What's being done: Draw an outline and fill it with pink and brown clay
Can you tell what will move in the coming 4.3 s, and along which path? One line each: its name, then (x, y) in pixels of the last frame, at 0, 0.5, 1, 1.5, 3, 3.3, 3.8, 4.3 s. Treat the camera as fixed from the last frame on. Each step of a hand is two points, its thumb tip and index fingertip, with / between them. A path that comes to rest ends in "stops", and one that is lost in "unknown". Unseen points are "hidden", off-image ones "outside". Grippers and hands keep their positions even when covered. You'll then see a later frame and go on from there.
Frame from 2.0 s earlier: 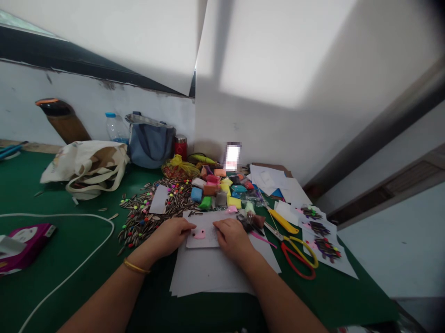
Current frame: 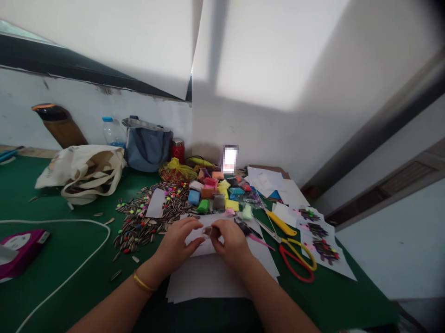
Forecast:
brown clay in clear plastic bag: (213, 232) (207, 233) (204, 237) (208, 237) (203, 237) (203, 237) (207, 237) (207, 234)
left hand: (202, 238)/(203, 227) (196, 234)/(199, 236) (203, 241)/(205, 233) (201, 237)/(200, 239) (206, 243)/(203, 239) (203, 237)/(203, 235) (204, 235)/(206, 229) (202, 235)/(205, 231)
right hand: (216, 235)/(212, 228) (209, 240)/(206, 228) (209, 238)/(207, 239) (205, 248)/(205, 232) (208, 242)/(206, 242) (208, 240)/(205, 239) (210, 242)/(203, 228) (211, 241)/(203, 223)

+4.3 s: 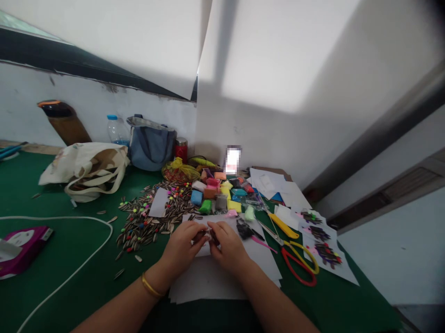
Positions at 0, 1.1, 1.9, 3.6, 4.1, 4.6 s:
brown clay in clear plastic bag: (211, 235) (228, 223) (266, 218) stops
piece of brown clay: hidden (182, 219) (201, 230) hidden hidden (211, 234)
left hand: (206, 235)/(208, 231) (193, 220)/(190, 211) (205, 229)/(206, 223) (203, 212)/(228, 213) unknown
right hand: (214, 242)/(206, 224) (227, 227)/(227, 209) (211, 243)/(212, 230) (193, 301)/(196, 238) (192, 284)/(197, 231) (204, 252)/(205, 225)

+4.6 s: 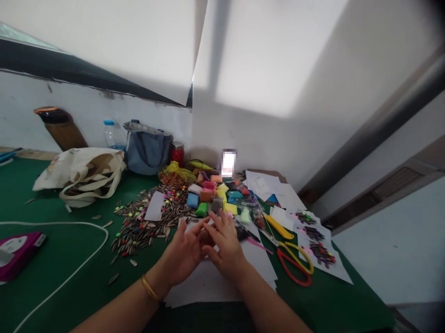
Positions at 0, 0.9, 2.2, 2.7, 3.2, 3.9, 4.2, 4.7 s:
left hand: (187, 219)/(212, 219) (208, 238)/(206, 232) (208, 240)/(211, 234) (207, 236)/(207, 225) (205, 233)/(207, 231) (206, 235)/(210, 229) (203, 233)/(206, 235) (207, 237)/(209, 236)
right hand: (198, 254)/(200, 227) (211, 240)/(207, 227) (206, 241)/(205, 240) (208, 238)/(205, 236) (206, 242)/(204, 232) (209, 236)/(204, 237) (204, 242)/(202, 235) (206, 243)/(205, 245)

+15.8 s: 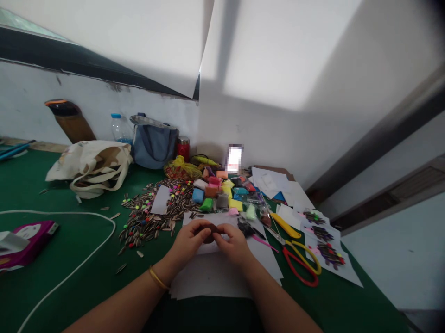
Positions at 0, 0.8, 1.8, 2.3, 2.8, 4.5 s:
scissors with red and yellow handles: (293, 253) (293, 253) (293, 253) (293, 253) (293, 253) (243, 256)
right hand: (214, 235)/(211, 235) (217, 235)/(214, 235) (214, 238)/(212, 236) (218, 229)/(214, 229) (216, 234)/(213, 232) (247, 273)/(235, 249)

